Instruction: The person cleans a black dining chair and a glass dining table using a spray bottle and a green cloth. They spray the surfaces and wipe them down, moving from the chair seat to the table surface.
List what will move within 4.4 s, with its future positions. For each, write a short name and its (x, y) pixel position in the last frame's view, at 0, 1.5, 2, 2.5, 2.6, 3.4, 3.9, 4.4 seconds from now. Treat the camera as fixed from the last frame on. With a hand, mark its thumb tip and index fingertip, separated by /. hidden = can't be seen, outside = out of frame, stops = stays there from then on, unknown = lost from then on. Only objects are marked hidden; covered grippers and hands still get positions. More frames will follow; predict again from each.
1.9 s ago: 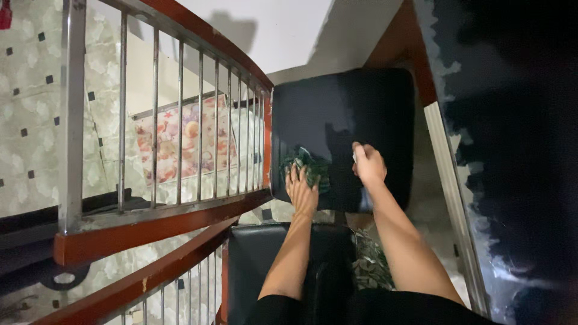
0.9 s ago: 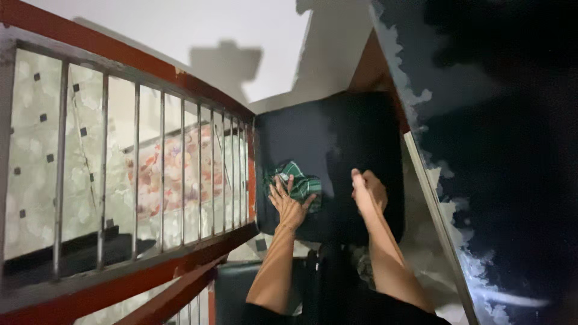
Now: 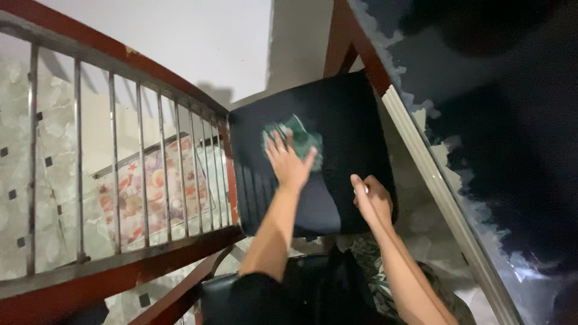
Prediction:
green cloth: (294, 142) (353, 123) (256, 106) (273, 192) (256, 165) (252, 177) (324, 200) (308, 219)
small translucent spray bottle: (365, 192) (382, 223) (372, 212) (374, 222) (369, 219) (352, 224) (382, 228) (398, 228)
left hand: (316, 151)/(289, 130) (359, 134)/(353, 106) (271, 110)/(251, 100) (288, 196)/(263, 180) (272, 172)/(247, 162) (266, 180)/(248, 166) (342, 215)/(330, 189) (311, 231)/(313, 208)
right hand: (355, 177)/(360, 194) (382, 197)/(382, 213) (369, 182)/(367, 198) (369, 193)/(369, 208) (365, 191)/(364, 206) (347, 192)/(348, 209) (384, 196)/(380, 210) (400, 197)/(393, 210)

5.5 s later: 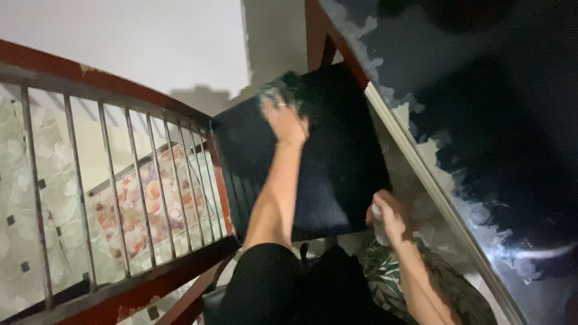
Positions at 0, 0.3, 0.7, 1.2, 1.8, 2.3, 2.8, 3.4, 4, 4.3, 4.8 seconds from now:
green cloth: (288, 97) (324, 197) (276, 114) (273, 170) (333, 179) (331, 186) (330, 194) (326, 211) (281, 178) (245, 198) (225, 131)
small translucent spray bottle: (380, 225) (398, 226) (383, 222) (401, 220) (390, 240) (381, 225) (381, 231) (381, 237) (359, 240) (363, 236) (361, 248)
left hand: (309, 114)/(294, 98) (333, 210)/(318, 181) (292, 122)/(274, 123) (291, 179)/(272, 172) (348, 187)/(346, 161) (360, 98)/(348, 72) (342, 208)/(341, 180) (334, 234)/(333, 202) (291, 187)/(275, 175) (262, 203)/(241, 191) (239, 132)/(215, 126)
right hand: (378, 195)/(377, 208) (393, 202)/(392, 216) (380, 194)/(377, 207) (398, 190)/(393, 204) (389, 215)/(382, 225) (382, 201)/(376, 212) (376, 206)/(375, 214) (381, 212)/(376, 220) (354, 210)/(357, 224) (361, 209)/(360, 222) (362, 218)/(358, 232)

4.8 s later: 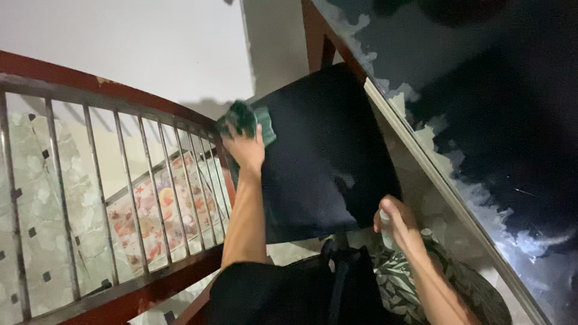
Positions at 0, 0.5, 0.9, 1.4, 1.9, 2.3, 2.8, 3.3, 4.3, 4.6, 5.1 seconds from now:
green cloth: (247, 125) (278, 194) (369, 185) (269, 169) (270, 175) (303, 191) (67, 268) (99, 294) outside (129, 91) (271, 179)
small translucent spray bottle: (387, 229) (386, 228) (389, 231) (387, 230) (373, 229) (370, 233) (335, 234) (330, 237) (303, 229) (332, 232) (342, 238)
left hand: (260, 125)/(237, 120) (295, 195)/(276, 186) (377, 205)/(377, 180) (288, 170)/(275, 176) (287, 179)/(272, 170) (316, 208)/(305, 191) (104, 246)/(92, 247) (138, 257)/(89, 277) outside (152, 90)/(148, 85) (285, 197)/(289, 183)
right hand: (386, 200)/(383, 215) (381, 199)/(380, 213) (385, 202)/(382, 216) (384, 200)/(381, 214) (365, 201)/(366, 216) (363, 204)/(362, 219) (324, 204)/(325, 219) (319, 204)/(320, 219) (294, 200)/(296, 216) (330, 200)/(325, 213) (337, 207)/(336, 222)

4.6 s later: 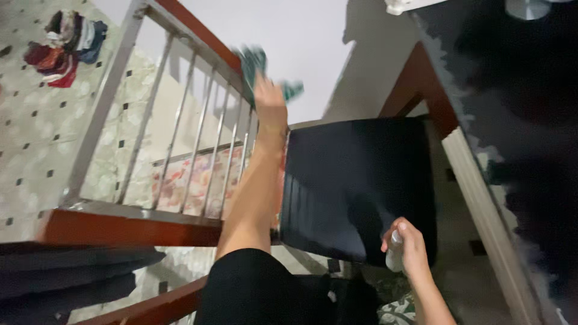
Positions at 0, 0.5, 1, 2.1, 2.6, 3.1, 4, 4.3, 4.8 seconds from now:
green cloth: (259, 74) (342, 187) (344, 147) outside outside outside outside outside outside
small translucent spray bottle: (395, 252) (401, 261) (419, 263) outside outside outside outside outside outside
left hand: (277, 79)/(276, 74) (350, 207)/(358, 196) (363, 161)/(343, 140) outside outside outside outside outside outside
right hand: (402, 222)/(391, 233) (404, 231)/(397, 244) (424, 236)/(414, 248) outside/(566, 305) outside outside outside outside outside

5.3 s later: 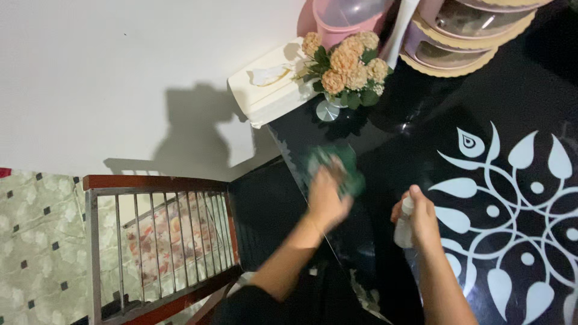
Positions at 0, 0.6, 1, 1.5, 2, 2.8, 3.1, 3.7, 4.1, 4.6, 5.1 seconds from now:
green cloth: (334, 171) (356, 205) (367, 216) (455, 268) outside (571, 308) (398, 169) outside outside outside outside
small translucent spray bottle: (405, 224) (453, 294) outside outside outside outside outside outside outside outside outside
left hand: (349, 194)/(337, 164) (379, 227)/(361, 197) (391, 232)/(369, 209) (475, 290)/(464, 262) outside outside (431, 188)/(406, 161) outside outside outside outside
right hand: (414, 187)/(400, 202) (446, 253)/(438, 265) (521, 322)/outside outside outside/(537, 321) outside outside outside outside outside outside

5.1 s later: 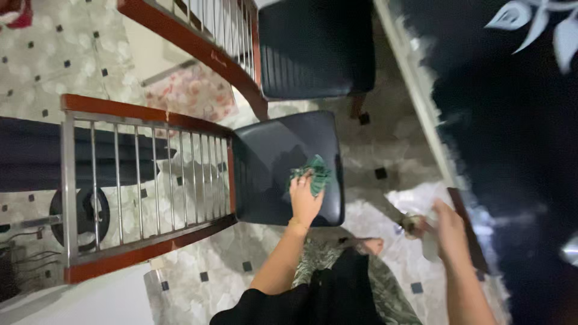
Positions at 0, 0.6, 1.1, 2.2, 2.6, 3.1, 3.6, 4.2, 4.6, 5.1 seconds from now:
green cloth: (311, 175) (274, 183) (259, 181) (292, 181) (303, 132) (253, 157) (273, 153) (293, 170) (316, 162) (256, 166)
small translucent spray bottle: (430, 240) (332, 180) (330, 171) (357, 179) (362, 182) (329, 176) (331, 169) (351, 175) (350, 176) (328, 180)
left hand: (322, 189)/(313, 174) (285, 191)/(275, 180) (268, 181)/(261, 179) (307, 186)/(281, 177) (319, 139)/(304, 125) (264, 151)/(248, 152) (289, 152)/(275, 143) (308, 174)/(295, 159) (331, 178)/(322, 156) (267, 162)/(252, 156)
right hand: (440, 203)/(430, 211) (324, 169)/(331, 181) (319, 161)/(329, 172) (350, 163)/(353, 173) (358, 163)/(358, 173) (321, 158)/(322, 167) (323, 152)/(326, 163) (347, 155)/(346, 164) (348, 156)/(347, 165) (322, 163)/(323, 172)

